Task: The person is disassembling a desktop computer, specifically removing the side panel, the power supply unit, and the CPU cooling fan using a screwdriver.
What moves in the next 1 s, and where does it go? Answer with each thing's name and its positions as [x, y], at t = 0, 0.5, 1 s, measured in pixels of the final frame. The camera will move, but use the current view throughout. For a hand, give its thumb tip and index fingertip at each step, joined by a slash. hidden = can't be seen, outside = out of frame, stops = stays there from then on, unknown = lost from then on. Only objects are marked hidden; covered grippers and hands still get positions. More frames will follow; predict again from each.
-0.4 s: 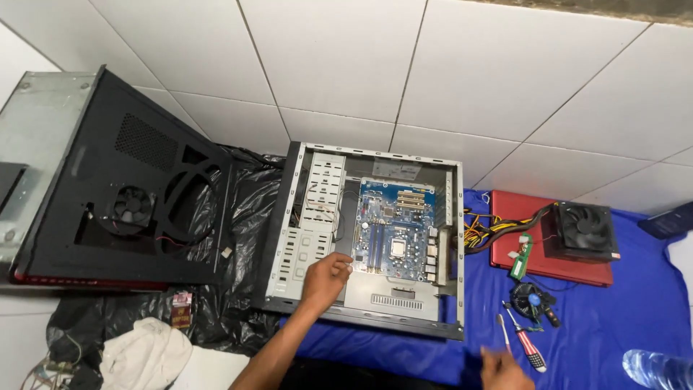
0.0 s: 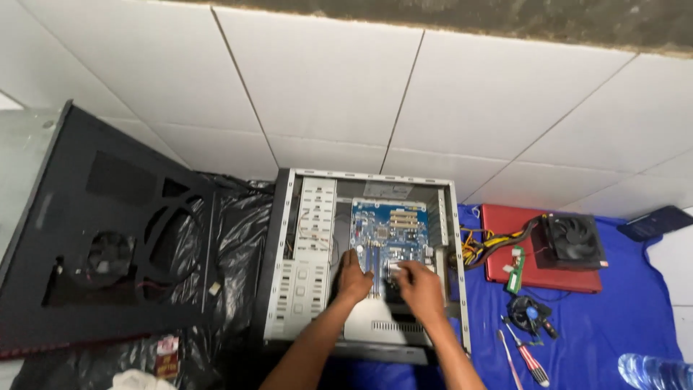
left hand: [370, 272]/[353, 251] [367, 296]/[353, 259] [372, 297]/[353, 257]
right hand: [401, 272]/[398, 266] [361, 230]/[354, 221] [366, 219]/[355, 219]

